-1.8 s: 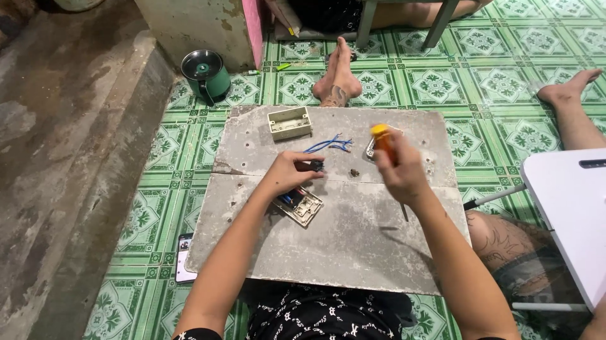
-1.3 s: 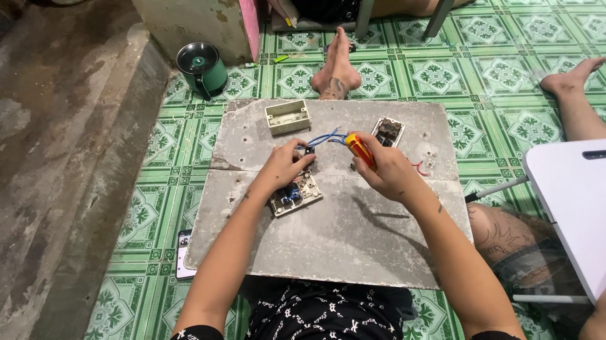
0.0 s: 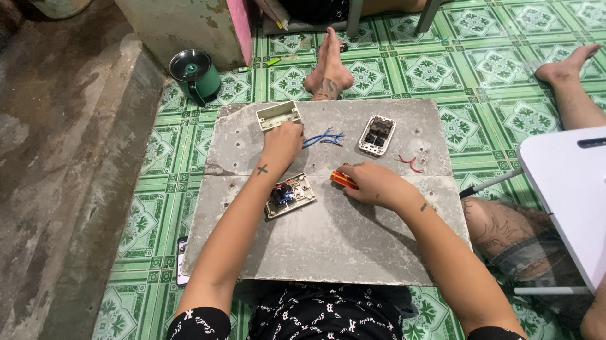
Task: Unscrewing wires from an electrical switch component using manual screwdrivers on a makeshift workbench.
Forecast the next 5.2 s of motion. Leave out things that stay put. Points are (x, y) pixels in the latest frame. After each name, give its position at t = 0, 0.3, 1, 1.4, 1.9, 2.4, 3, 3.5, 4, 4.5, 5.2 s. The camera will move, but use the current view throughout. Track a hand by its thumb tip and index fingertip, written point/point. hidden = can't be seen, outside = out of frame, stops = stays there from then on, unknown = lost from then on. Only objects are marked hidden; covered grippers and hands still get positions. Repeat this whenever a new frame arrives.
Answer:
red and yellow screwdriver: (354, 185) (354, 185) (354, 186) (355, 184) (379, 137) (411, 107) (356, 128) (356, 126) (356, 128) (351, 134) (341, 142)
small black switch module: hidden hidden hidden hidden (320, 162) (307, 145) (294, 127) (298, 127) (301, 132) (302, 134) (277, 129)
left hand: (299, 138)/(297, 138) (311, 153)/(310, 153) (311, 168)/(312, 164) (318, 150)/(317, 145) (344, 172)/(350, 164) (320, 124)/(328, 133) (285, 99)/(291, 103) (289, 102)/(293, 106) (291, 107)/(296, 109) (290, 109)/(298, 112) (268, 104)/(289, 107)
right hand: (347, 192)/(341, 175) (348, 192)/(342, 176) (346, 192)/(342, 177) (347, 190)/(343, 176) (383, 125)/(393, 106) (427, 103)/(437, 94) (372, 131)/(387, 124) (370, 131)/(388, 125) (366, 137)/(386, 130) (352, 144)/(366, 135) (344, 157)/(338, 136)

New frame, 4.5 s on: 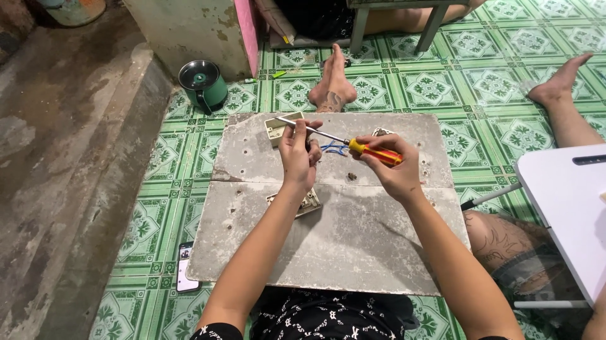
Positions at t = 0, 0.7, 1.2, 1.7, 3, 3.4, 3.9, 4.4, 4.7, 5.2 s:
red and yellow screwdriver: (356, 145) (346, 153) (345, 157) (346, 154) (355, 151) (358, 149) (354, 152) stops
small black switch module: (309, 144) (285, 138) (261, 133) (271, 121) (278, 120) (281, 127) (276, 126) (280, 128) stops
left hand: (298, 120)/(306, 123) (278, 115)/(297, 117) (256, 128)/(260, 119) (265, 120)/(267, 107) (281, 131)/(272, 108) (286, 139)/(275, 119) (281, 135)/(271, 122) (284, 136)/(272, 121) stops
right hand: (358, 155)/(371, 147) (349, 167)/(344, 147) (349, 167)/(345, 151) (352, 166)/(347, 150) (360, 162)/(356, 147) (361, 162)/(362, 145) (362, 165)/(359, 153) stops

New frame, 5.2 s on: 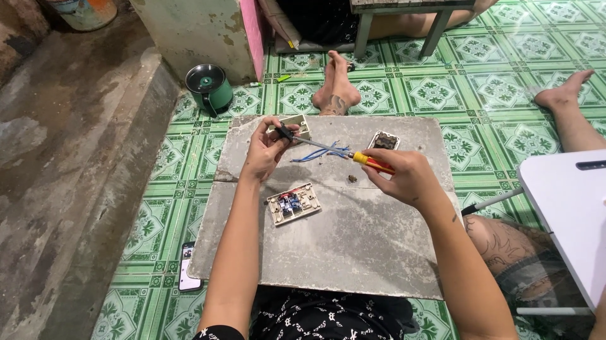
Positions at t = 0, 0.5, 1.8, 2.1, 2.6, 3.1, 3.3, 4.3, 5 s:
red and yellow screwdriver: (359, 157) (359, 157) (350, 118) stops
small black switch module: (284, 132) (287, 135) (304, 135) (303, 133) (305, 134) stops
left hand: (290, 139)/(279, 125) (291, 142)/(283, 126) (306, 145)/(297, 125) (304, 141)/(295, 122) (306, 143)/(297, 123) stops
right hand: (366, 167)/(361, 156) (369, 169)/(363, 157) (361, 115)/(377, 78) (374, 94)/(374, 67) (377, 96)/(375, 75) (391, 90)/(383, 64) (385, 95)/(388, 68) (369, 98)/(385, 63) (378, 97)/(397, 62)

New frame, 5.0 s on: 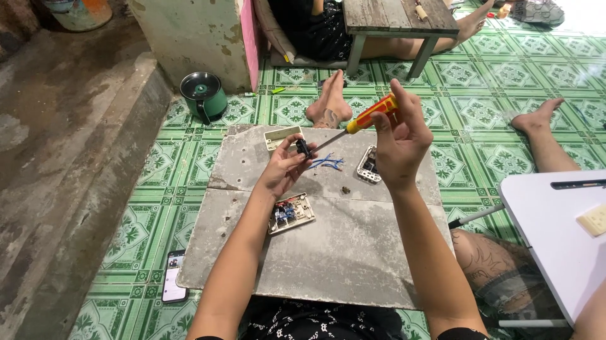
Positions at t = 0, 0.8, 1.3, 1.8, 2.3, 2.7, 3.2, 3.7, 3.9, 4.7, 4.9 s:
red and yellow screwdriver: (353, 127) (351, 127) (355, 123) (356, 123) (356, 125) (355, 128) (353, 126) (356, 126) (352, 127) (390, 135) (384, 131)
small black switch module: (303, 148) (303, 149) (303, 148) (304, 148) (305, 149) (305, 149) (303, 149) (303, 148) (302, 147) (301, 146) (307, 162)
left hand: (305, 156)/(300, 136) (304, 157)/(301, 137) (304, 157)/(301, 136) (305, 158)/(301, 136) (306, 158)/(302, 137) (307, 158)/(303, 138) (305, 157)/(301, 136) (304, 157)/(301, 136) (304, 156)/(300, 135) (305, 155)/(301, 134) (306, 174)/(318, 162)
right hand: (381, 113)/(399, 82) (380, 112)/(391, 85) (383, 109)/(390, 79) (389, 109)/(392, 80) (386, 107)/(395, 84) (387, 108)/(388, 87) (386, 109)/(385, 84) (378, 113)/(389, 81) (372, 113)/(391, 82) (399, 118)/(399, 96) (384, 128)/(375, 111)

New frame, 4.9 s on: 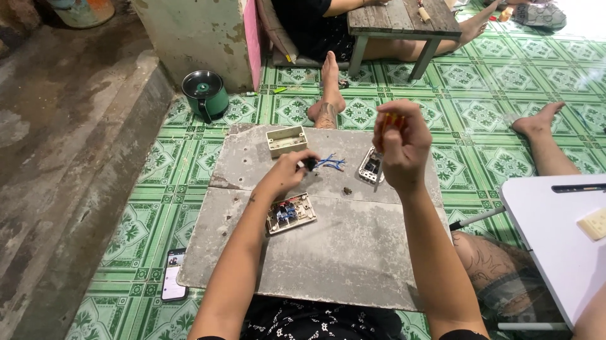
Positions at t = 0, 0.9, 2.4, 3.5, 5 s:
red and yellow screwdriver: (386, 132) (357, 158) (337, 160) (329, 157) (338, 158)
small black switch module: (309, 162) (313, 152) (315, 164) (309, 145) (315, 158)
left hand: (307, 174)/(319, 162) (317, 161)/(317, 140) (311, 157)/(314, 150) (302, 141)/(298, 133) (314, 159)/(310, 141)
right hand: (387, 129)/(378, 112) (342, 160)/(336, 154) (320, 169)/(316, 159) (317, 154)/(306, 141) (311, 164)/(306, 153)

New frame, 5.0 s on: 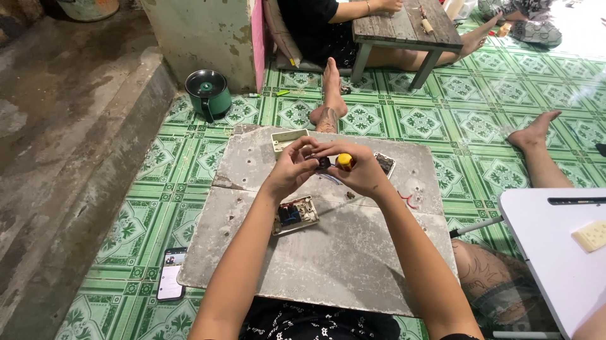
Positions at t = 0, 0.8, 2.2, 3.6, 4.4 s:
small black switch module: (323, 161) (329, 153) (328, 154) (329, 153) (332, 151)
left hand: (321, 162)/(318, 145) (329, 155)/(338, 136) (330, 155)/(330, 134) (331, 150)/(327, 127) (328, 151)/(329, 137)
right hand: (319, 167)/(314, 156) (341, 160)/(324, 148) (342, 163)/(326, 147) stops

